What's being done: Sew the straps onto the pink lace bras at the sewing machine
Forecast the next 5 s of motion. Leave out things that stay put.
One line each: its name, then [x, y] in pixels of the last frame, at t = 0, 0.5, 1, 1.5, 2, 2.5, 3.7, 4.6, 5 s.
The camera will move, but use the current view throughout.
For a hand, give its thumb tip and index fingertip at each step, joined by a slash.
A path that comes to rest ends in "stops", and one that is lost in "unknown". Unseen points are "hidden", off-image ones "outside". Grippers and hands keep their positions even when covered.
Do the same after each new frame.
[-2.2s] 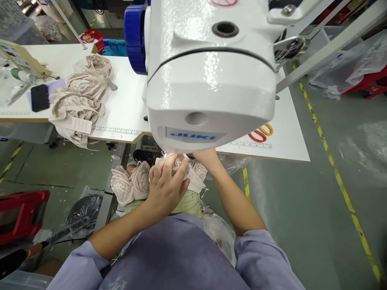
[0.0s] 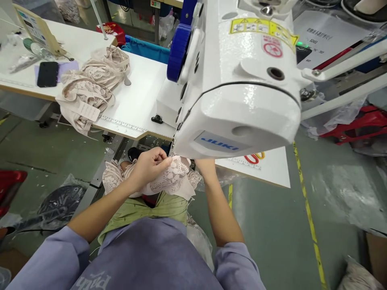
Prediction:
pink lace bra with straps: [175, 177] [176, 185] [175, 199] [182, 226] [176, 191] [173, 210] [168, 202] [180, 214] [183, 207]
left hand: [170, 159]/[164, 164] [173, 169]/[161, 169] [169, 185]/[161, 193] [176, 227]/[166, 228] [146, 167]/[145, 160] [176, 201]/[174, 201] [181, 199]/[177, 198] [178, 191]/[177, 194] [177, 195]/[179, 194]
right hand: [191, 147]/[191, 148] [196, 176]/[192, 170] [179, 235]/[178, 236] [248, 186]/[251, 196] [226, 187]/[226, 188] [177, 202]/[179, 198] [172, 207]/[174, 207] [180, 198]/[174, 196] [185, 187]/[181, 188]

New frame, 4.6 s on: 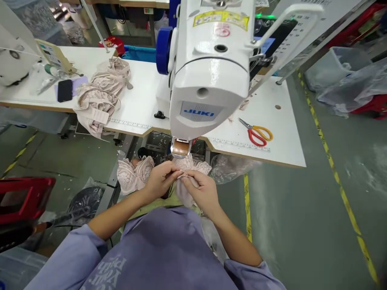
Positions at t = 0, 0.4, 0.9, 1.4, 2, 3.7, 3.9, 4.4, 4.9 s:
pink lace bra with straps: [185, 190] [187, 185] [189, 185] [188, 185] [187, 169] [194, 161] [195, 161] [197, 162] [192, 162]
left hand: [181, 171]/[181, 175] [181, 174]/[183, 174] [183, 172]/[185, 174] [184, 173]/[181, 175] [169, 155]/[178, 151] [174, 153]/[179, 150] [175, 152]/[178, 150] [176, 155]/[182, 144] [174, 155]/[179, 145]
right hand: [184, 177]/[179, 176] [188, 167]/[185, 169] [189, 173]/[187, 178] [188, 175]/[186, 177] [187, 148]/[193, 156] [191, 143]/[193, 148] [192, 143]/[190, 145] [193, 143]/[188, 142] unknown

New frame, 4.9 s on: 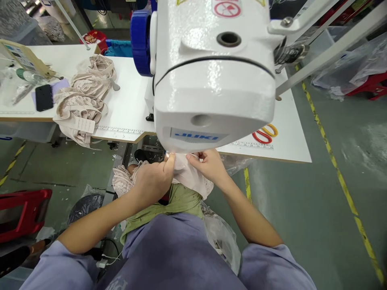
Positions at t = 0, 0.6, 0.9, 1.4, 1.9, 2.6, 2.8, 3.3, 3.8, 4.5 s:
pink lace bra with straps: [191, 176] [177, 206] [153, 201] [163, 196] [173, 197] [181, 196] [174, 202] [169, 202] [170, 200] [167, 199]
scissors with red and yellow handles: [262, 134] [262, 134] [262, 134] [262, 134] [262, 134] [255, 141] [234, 189] [175, 199] [187, 199] [179, 198]
left hand: [171, 169]/[175, 156] [167, 180]/[168, 187] [142, 178]/[144, 184] [156, 179]/[158, 184] [163, 181]/[162, 190] [158, 177]/[157, 185] [160, 177]/[162, 186] [163, 183]/[166, 189] [160, 179]/[157, 189] [162, 180]/[162, 189]

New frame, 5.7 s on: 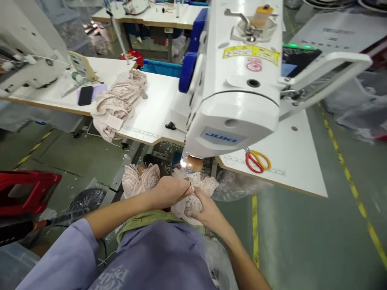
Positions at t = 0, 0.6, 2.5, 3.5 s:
pink lace bra with straps: [189, 205] [208, 185] [200, 178] [199, 182]
left hand: [191, 190]/[183, 192] [192, 173]/[194, 168] [186, 167]/[189, 163] [189, 168]/[190, 166]
right hand: [191, 207]/[189, 187] [206, 157]/[208, 159] [208, 154]/[202, 151] [210, 161]/[201, 161]

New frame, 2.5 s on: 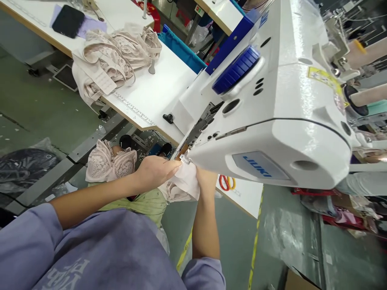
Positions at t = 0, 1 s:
right hand: [197, 160]/[192, 154] [200, 169]/[190, 165]

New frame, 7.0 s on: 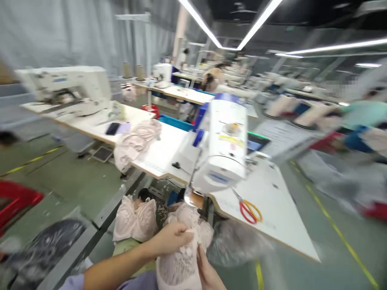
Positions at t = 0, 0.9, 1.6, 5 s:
pink lace bra with straps: [180, 262] [195, 256] [210, 244] [203, 209]
left hand: [198, 238]/[187, 245] [193, 232]/[190, 240] [207, 230]/[210, 224] [198, 198]/[199, 198]
right hand: [199, 240]/[185, 241] [205, 236]/[196, 232] [216, 214]/[208, 214] [209, 183]/[208, 184]

